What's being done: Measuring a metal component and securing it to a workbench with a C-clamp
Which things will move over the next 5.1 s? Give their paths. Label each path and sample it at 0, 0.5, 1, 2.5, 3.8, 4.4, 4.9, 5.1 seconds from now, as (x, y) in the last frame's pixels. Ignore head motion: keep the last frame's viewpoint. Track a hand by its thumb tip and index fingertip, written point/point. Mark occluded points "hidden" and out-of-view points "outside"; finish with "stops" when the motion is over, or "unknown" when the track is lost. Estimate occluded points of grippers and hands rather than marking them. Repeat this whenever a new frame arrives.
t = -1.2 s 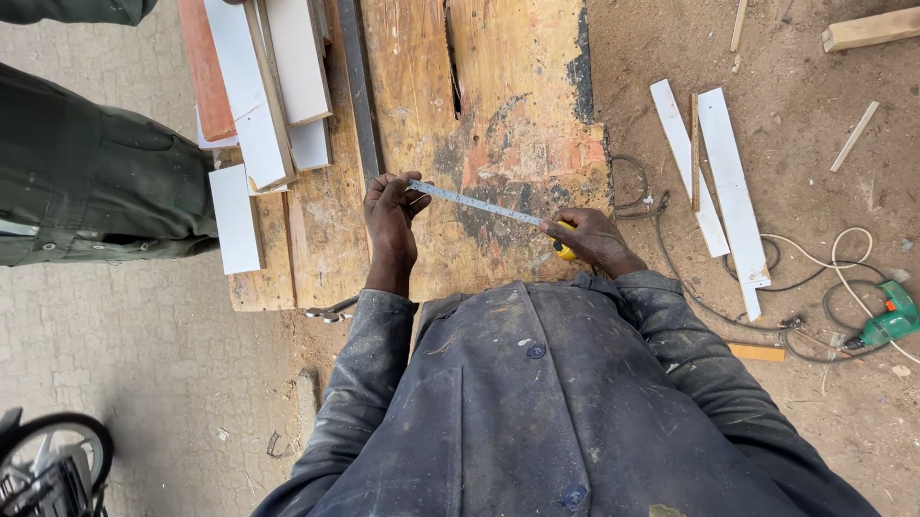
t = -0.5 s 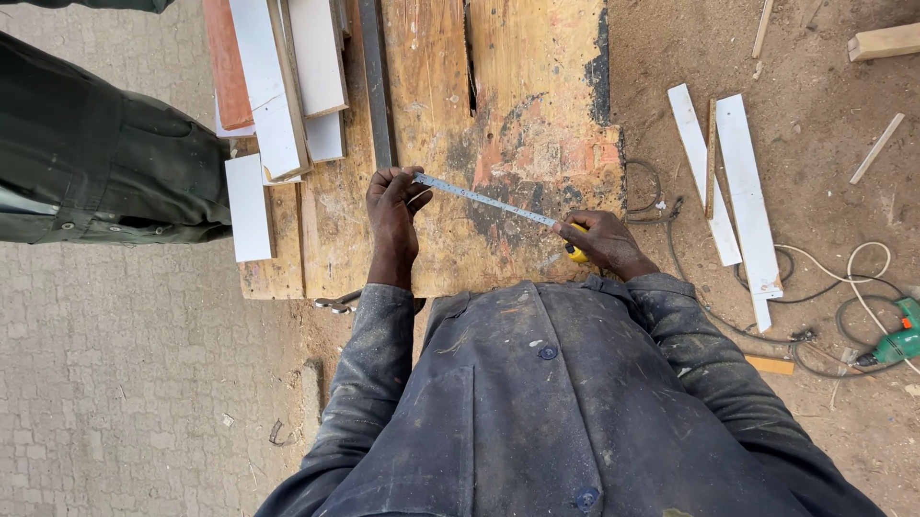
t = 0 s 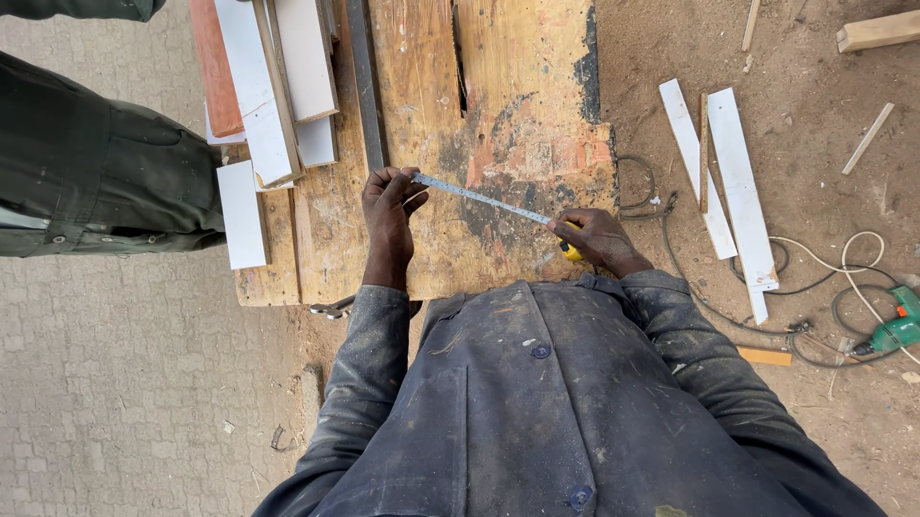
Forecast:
yellow tape measure: (571, 246) (570, 247) (570, 246) (580, 248) (572, 242) (554, 255) (548, 250) (549, 247)
left hand: (410, 171)/(400, 178) (418, 169)/(409, 174) (454, 181)/(445, 186) (318, 229)/(315, 223) (320, 255)/(302, 237) stops
right hand: (551, 217)/(560, 235) (551, 216)/(558, 235) (551, 215)/(559, 236) (557, 224)/(562, 240) (564, 217)/(573, 230) (537, 245)/(548, 249) (538, 237)/(545, 241) (539, 235)/(547, 237)

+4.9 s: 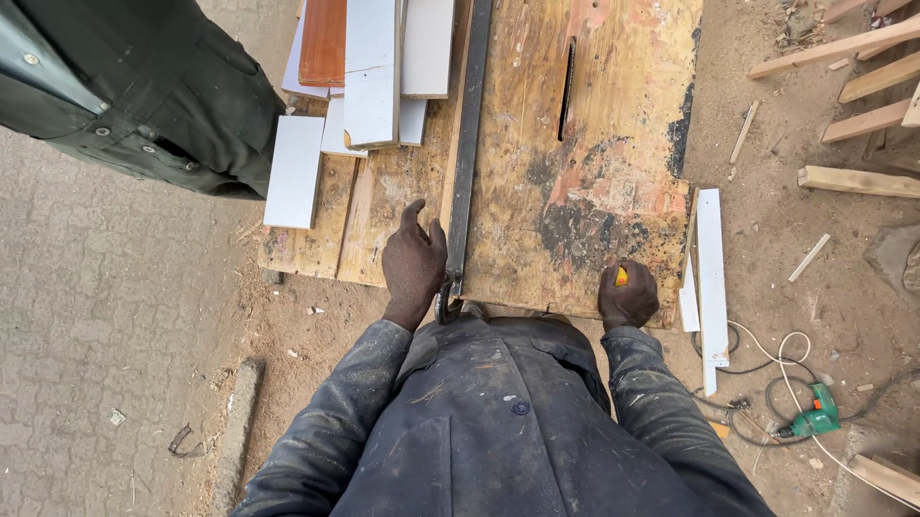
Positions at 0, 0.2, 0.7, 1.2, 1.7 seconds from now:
left hand: (435, 223)/(422, 205) (432, 221)/(423, 204) (437, 217)/(430, 230) (445, 217)/(433, 239) (575, 255)/(558, 251)

